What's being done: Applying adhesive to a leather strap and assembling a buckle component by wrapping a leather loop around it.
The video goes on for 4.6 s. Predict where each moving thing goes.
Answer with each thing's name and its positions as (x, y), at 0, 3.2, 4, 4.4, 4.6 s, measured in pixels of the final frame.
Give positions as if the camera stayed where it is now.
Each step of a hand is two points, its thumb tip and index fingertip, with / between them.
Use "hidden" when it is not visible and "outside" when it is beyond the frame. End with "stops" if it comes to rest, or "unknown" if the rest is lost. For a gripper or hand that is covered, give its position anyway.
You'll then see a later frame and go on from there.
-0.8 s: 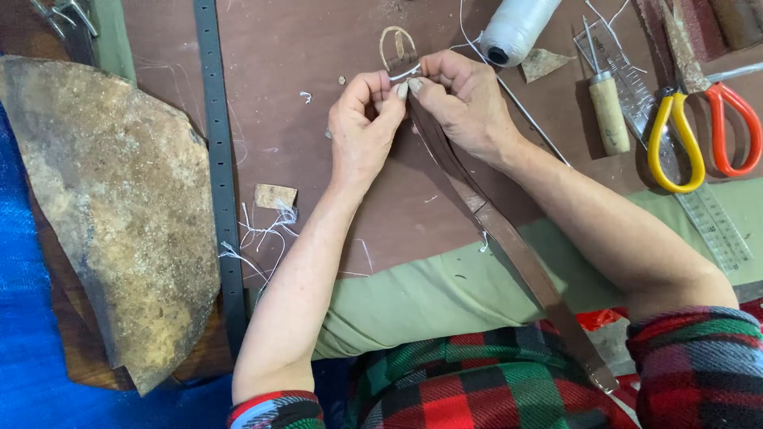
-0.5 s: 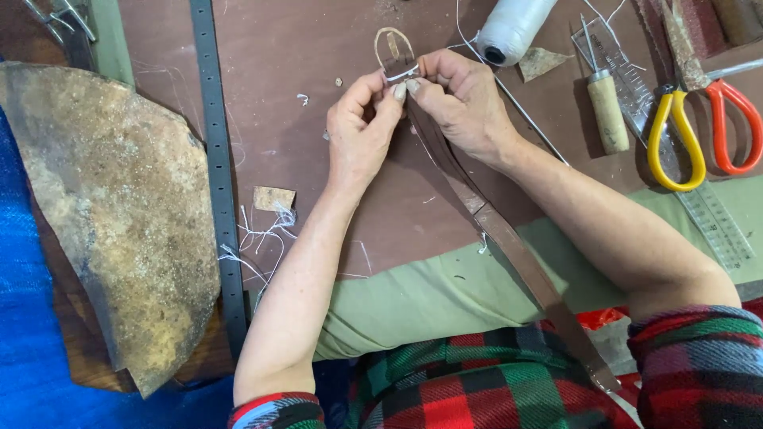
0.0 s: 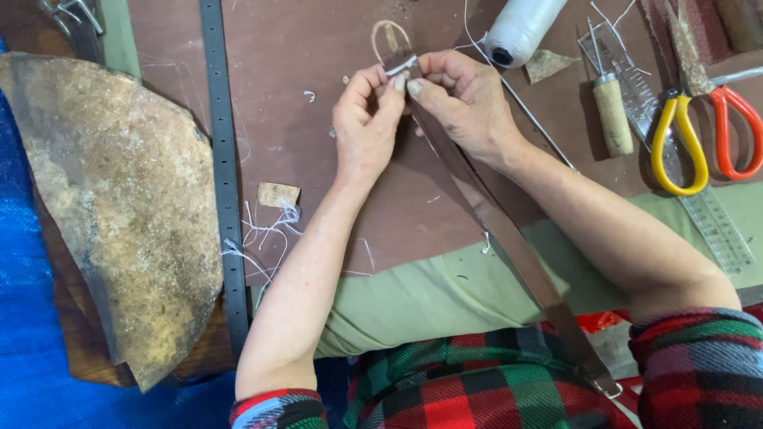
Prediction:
brown leather strap with buckle: (483, 205) (437, 177) (418, 185) stops
left hand: (401, 80)/(402, 79) (347, 49)/(355, 53) (321, 63)/(323, 67) (324, 64)/(325, 74) (332, 70)/(330, 69)
right hand: (408, 83)/(404, 75) (550, 328)/(527, 299) (485, 201)/(482, 193) (568, 180)/(571, 135) (722, 20)/outside

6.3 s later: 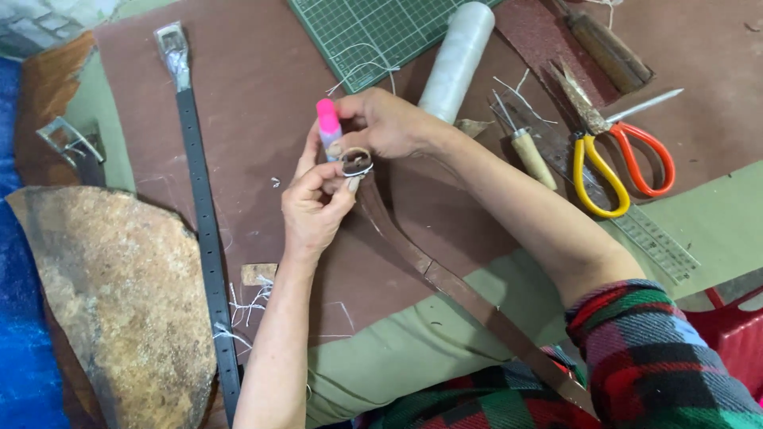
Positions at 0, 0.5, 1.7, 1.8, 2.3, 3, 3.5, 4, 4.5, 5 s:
brown leather strap with buckle: (427, 269) (433, 268) (434, 272) (435, 274) (435, 276) (442, 269) (435, 269) (438, 270) stops
small translucent glue bottle: (333, 143) (330, 140) hidden hidden hidden (342, 151) (327, 152) (335, 157) (334, 161) (338, 156)
pink bottle cap: (327, 116) (321, 118) (325, 138) (323, 137) (326, 136) (336, 131) (326, 128) (346, 125) (345, 127) (352, 123)
left hand: (353, 181)/(351, 172) (354, 181)/(351, 170) (353, 188)/(346, 179) (352, 190)/(345, 179) (352, 193)/(342, 184) (372, 181)/(367, 168) (365, 178)/(361, 168) (372, 182)/(370, 170) stops
right hand: (332, 150)/(319, 143) (330, 151)/(315, 140) (326, 153)/(320, 144) (327, 151)/(319, 142) (327, 151)/(328, 145) (343, 127)/(327, 122) (330, 130)/(364, 139) (330, 131)/(357, 137) (330, 139)/(342, 124) (341, 132)/(350, 129)

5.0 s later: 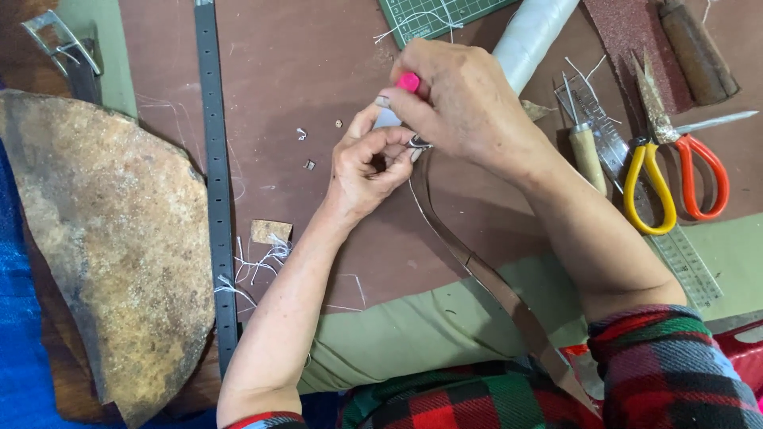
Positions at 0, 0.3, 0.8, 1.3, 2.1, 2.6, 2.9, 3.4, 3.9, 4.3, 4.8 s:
brown leather strap with buckle: (470, 259) (469, 260) (464, 253) (451, 255) (445, 233) stops
small translucent glue bottle: (387, 119) (389, 112) (374, 101) (372, 98) (429, 91) (414, 119) (412, 122) (412, 119) (426, 102) (429, 112) (427, 112)
pink bottle cap: (408, 82) (432, 46) (466, 44) stops
left hand: (404, 153)/(412, 139) (406, 153)/(414, 140) (400, 140)/(399, 132) (393, 143)/(399, 131) (376, 116)/(378, 109) (375, 117)/(377, 112) (376, 117)/(376, 112) (380, 119)/(380, 115) (373, 115)/(374, 114) (378, 120)/(381, 115) (376, 123)/(378, 121)
right hand: (395, 91)/(407, 90) (426, 57)/(418, 40) (476, 18)/(485, 16) (395, 137)/(369, 109) (394, 106)/(405, 93) (393, 108)/(391, 106) (392, 112)/(387, 105) (405, 117)/(392, 110) (416, 125)/(410, 113) (389, 114)/(399, 108) (390, 115)/(397, 113)

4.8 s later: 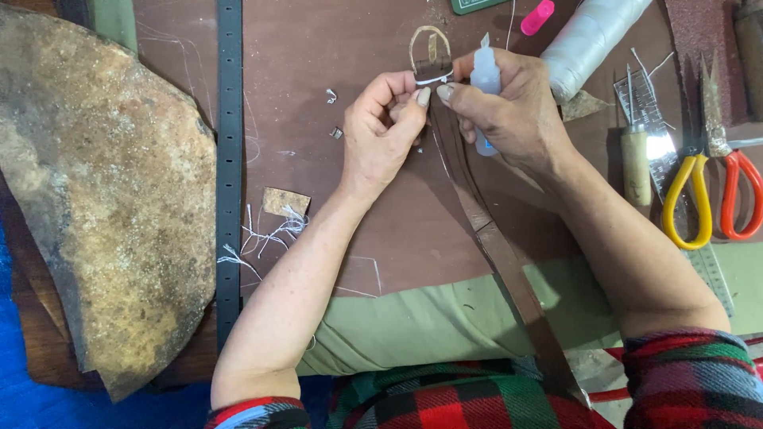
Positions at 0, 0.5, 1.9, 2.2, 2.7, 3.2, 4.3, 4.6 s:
small translucent glue bottle: (485, 91) (493, 90) (498, 75) (502, 67) (475, 116) (469, 131) (464, 131) (458, 130)
left hand: (423, 95)/(424, 94) (416, 86)/(416, 89) (415, 83)/(414, 82) stops
right hand: (441, 88)/(449, 87) (484, 107)/(461, 40) (482, 58)/(496, 40) (489, 82)/(487, 32) (473, 118)/(482, 95) (464, 116)/(469, 105) (456, 112)/(465, 103) (453, 118)/(461, 107)

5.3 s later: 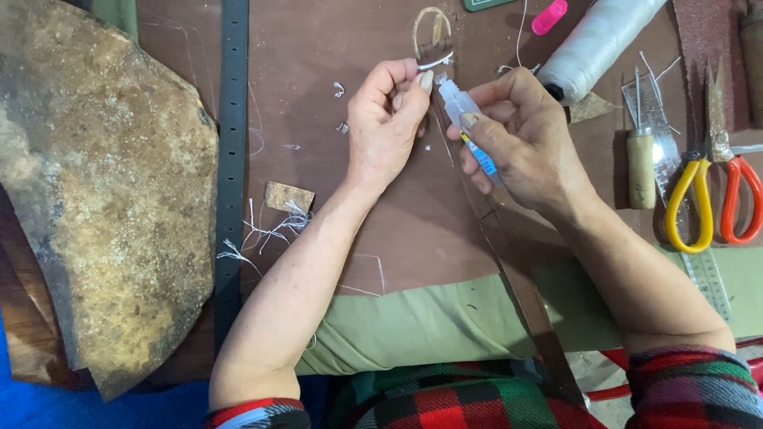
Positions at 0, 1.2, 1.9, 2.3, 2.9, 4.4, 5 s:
brown leather strap with buckle: (485, 216) (486, 216) (486, 216) (487, 217) (492, 230) (500, 241) (501, 239)
small translucent glue bottle: (469, 125) (471, 125) (475, 122) (587, 61) (519, 70) (514, 76) (513, 76)
left hand: (426, 78)/(425, 78) (425, 77)/(424, 74) (426, 78)/(426, 75) (426, 77)/(430, 78) (443, 94)/(441, 94) (440, 114)/(443, 113) (440, 109)/(443, 110)
right hand: (464, 115)/(471, 107) (467, 112)/(476, 104) (470, 121)/(475, 108) (523, 76)/(546, 62) (471, 87)/(495, 75) (481, 105)/(498, 86) (478, 102)/(493, 86)

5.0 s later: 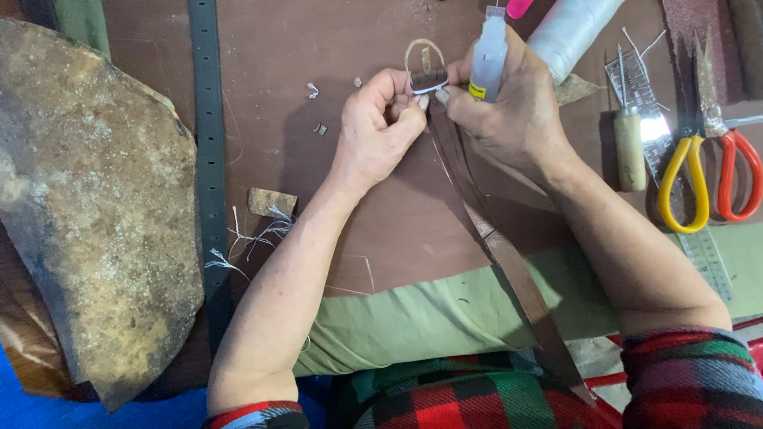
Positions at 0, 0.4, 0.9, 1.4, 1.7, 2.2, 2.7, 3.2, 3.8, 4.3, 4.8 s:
brown leather strap with buckle: (488, 234) (484, 227) (474, 228) (477, 223) (478, 220) (481, 223) (477, 217) stops
small translucent glue bottle: (488, 66) (551, 24) (522, 33) (438, 76) (432, 86) (498, 54) (459, 82) (463, 96) (456, 96) (455, 95) (469, 96)
left hand: (417, 105)/(420, 106) (415, 94)/(406, 106) (372, 84)/(388, 77) (376, 78)/(380, 87) (380, 76)/(379, 89) (406, 87)/(405, 94) (400, 82)/(396, 93) (395, 89)/(397, 92) (404, 85)/(397, 92) (405, 86)/(404, 90) (402, 87)/(404, 89)
right hand: (455, 95)/(467, 77) (507, 28)/(513, 27) (493, 51)/(499, 31) (434, 89)/(434, 79) (434, 94)/(431, 88) (449, 81)/(467, 58) (468, 99)/(459, 64) (482, 100)/(471, 82) (467, 88)/(465, 86) (471, 90)/(467, 83) (478, 100)/(468, 79)

